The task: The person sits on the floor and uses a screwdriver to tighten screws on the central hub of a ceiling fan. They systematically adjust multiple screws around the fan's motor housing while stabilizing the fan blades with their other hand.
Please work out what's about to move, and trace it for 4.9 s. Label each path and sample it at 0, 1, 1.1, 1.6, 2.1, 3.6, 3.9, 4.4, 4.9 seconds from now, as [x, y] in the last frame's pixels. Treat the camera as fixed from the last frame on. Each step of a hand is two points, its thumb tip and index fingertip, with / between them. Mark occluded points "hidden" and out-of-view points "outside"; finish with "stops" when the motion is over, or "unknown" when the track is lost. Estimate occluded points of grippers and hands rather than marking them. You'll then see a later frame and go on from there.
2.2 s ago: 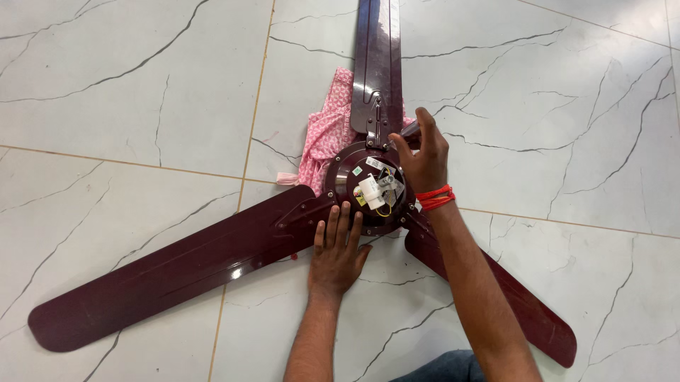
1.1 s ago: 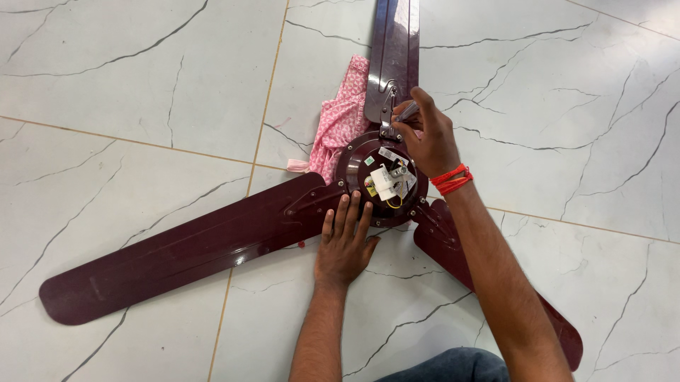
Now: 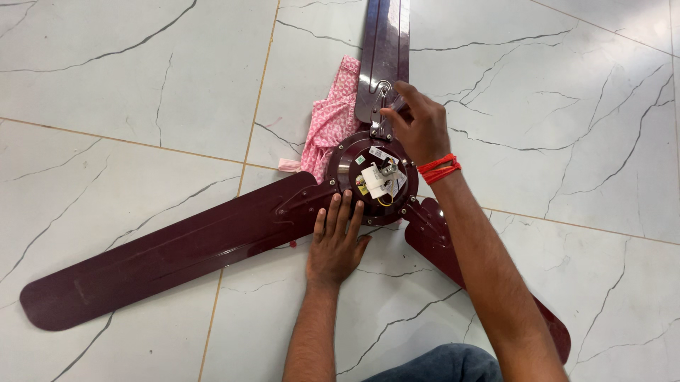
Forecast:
screwdriver with red cap: [394, 107] [387, 111] [386, 110] [394, 113] [394, 110] [461, 194] [458, 197] [461, 195] [452, 196]
right hand: [381, 111]/[392, 87] [373, 117]/[387, 87] [371, 115]/[389, 86] [382, 119]/[396, 92] [376, 110]/[401, 86] [449, 196]/[486, 173] [446, 197]/[483, 175] [452, 195]/[480, 170] [440, 193]/[471, 173]

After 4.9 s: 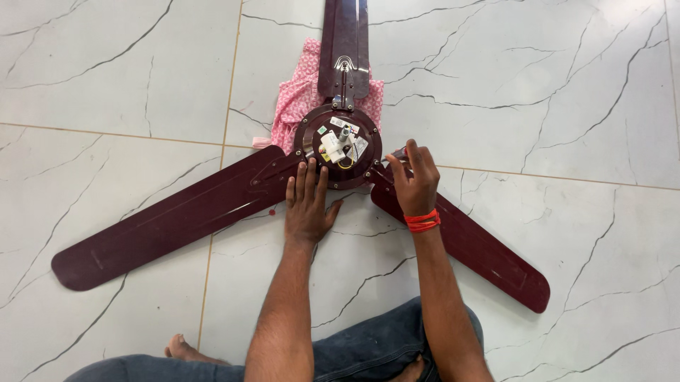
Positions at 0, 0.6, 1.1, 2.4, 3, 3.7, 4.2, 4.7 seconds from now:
screwdriver with red cap: [397, 156] [396, 152] [399, 157] [386, 156] [393, 157] [343, 110] [348, 120] [391, 150]
right hand: [389, 155]/[409, 130] [384, 152]/[402, 137] [391, 156]/[409, 134] [406, 149]/[416, 150] [385, 156]/[389, 149] [334, 127]/[336, 121] [334, 130]/[338, 121] [388, 160]/[393, 142]

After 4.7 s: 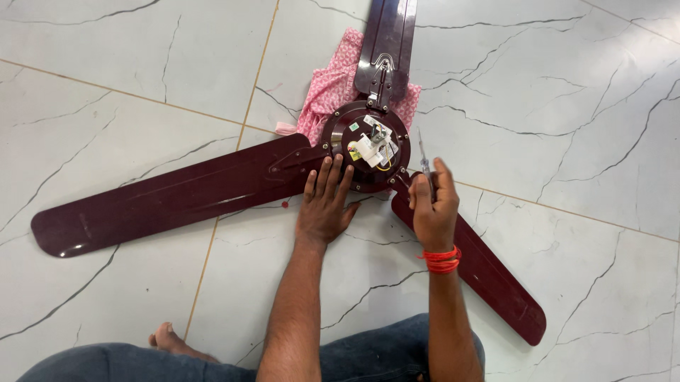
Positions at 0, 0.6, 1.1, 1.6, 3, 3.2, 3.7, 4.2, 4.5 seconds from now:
screwdriver with red cap: [426, 168] [408, 185] [408, 183] [409, 184] [414, 179] [409, 176] [420, 171] [410, 168] [412, 171]
left hand: [359, 205]/[350, 166] [358, 209]/[348, 169] [356, 208]/[348, 169] [357, 209]/[348, 169] [356, 206]/[348, 166] [355, 208]/[347, 167] [356, 207]/[348, 167] [372, 206]/[353, 167] [394, 185]/[381, 129]
right hand: [422, 177]/[428, 159] [402, 182]/[406, 175] [403, 183]/[406, 176] [404, 181]/[406, 178] [410, 175]/[419, 186] [412, 172]/[414, 181] [418, 170]/[422, 169] [404, 171]/[408, 155] [407, 171]/[415, 157]

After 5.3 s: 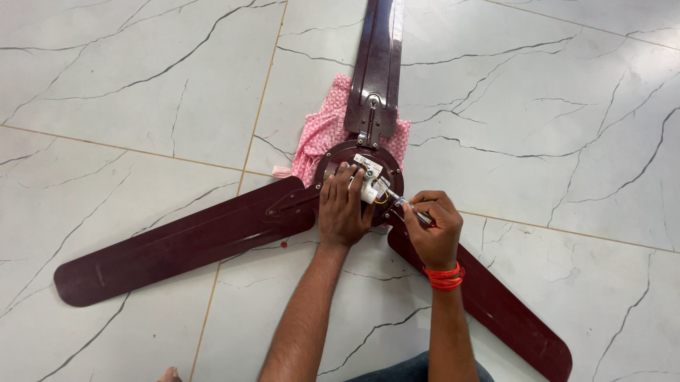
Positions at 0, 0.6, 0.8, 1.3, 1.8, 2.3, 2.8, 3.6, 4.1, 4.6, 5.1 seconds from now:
screwdriver with red cap: [407, 206] [406, 205] [407, 206] [403, 206] [400, 204] [399, 206] [396, 206] stops
right hand: [407, 205]/[412, 210] [407, 205]/[411, 211] [406, 205]/[411, 211] [402, 208]/[407, 204] [403, 206]/[403, 203] [394, 208]/[399, 201] [390, 205]/[393, 203] [389, 207]/[392, 199] [388, 209]/[392, 202] [387, 202]/[387, 222] [391, 205]/[391, 207]

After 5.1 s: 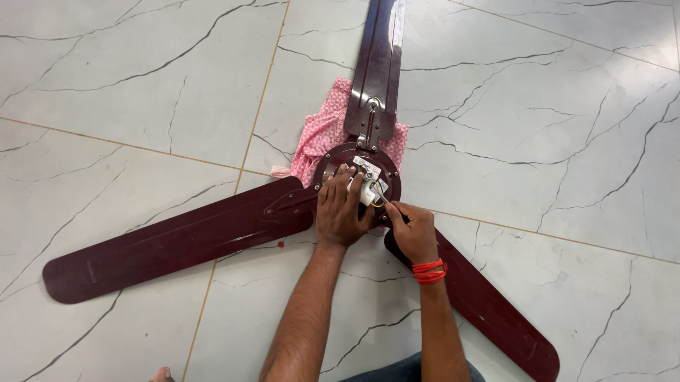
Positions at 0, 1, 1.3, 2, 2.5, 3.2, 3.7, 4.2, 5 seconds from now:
screwdriver with red cap: [390, 206] [396, 208] [396, 206] [389, 207] [393, 208] [389, 207] [390, 206] [403, 206] [405, 208]
right hand: [388, 207]/[388, 209] [392, 210]/[401, 212] [396, 206]/[401, 211] [389, 206]/[384, 215] [390, 211]/[393, 204] [388, 210]/[385, 207] [393, 205]/[395, 218] [397, 205]/[403, 205] [400, 206]/[404, 207]

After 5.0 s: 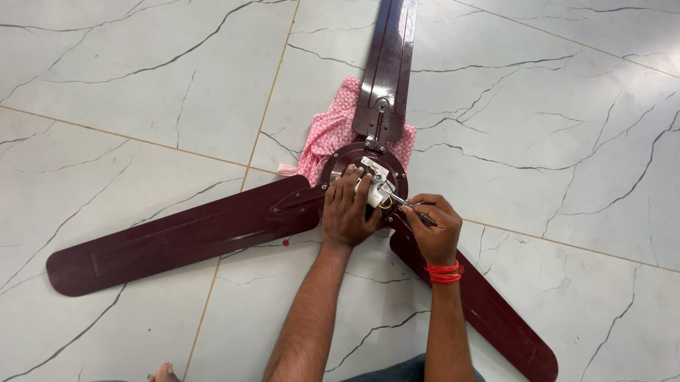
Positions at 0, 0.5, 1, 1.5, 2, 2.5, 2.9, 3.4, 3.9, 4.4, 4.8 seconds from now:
screwdriver with red cap: [410, 208] [402, 208] [408, 208] [404, 205] [406, 209] [405, 210] [399, 208] [406, 209] [401, 208] stops
right hand: [405, 206]/[409, 207] [400, 210]/[404, 207] [406, 210]/[410, 211] [406, 206]/[408, 204] [405, 208]/[413, 214] [403, 210]/[411, 215] [405, 204]/[408, 215] [404, 208]/[415, 220] [403, 208]/[406, 212] [405, 204]/[402, 214] [394, 210]/[396, 202]

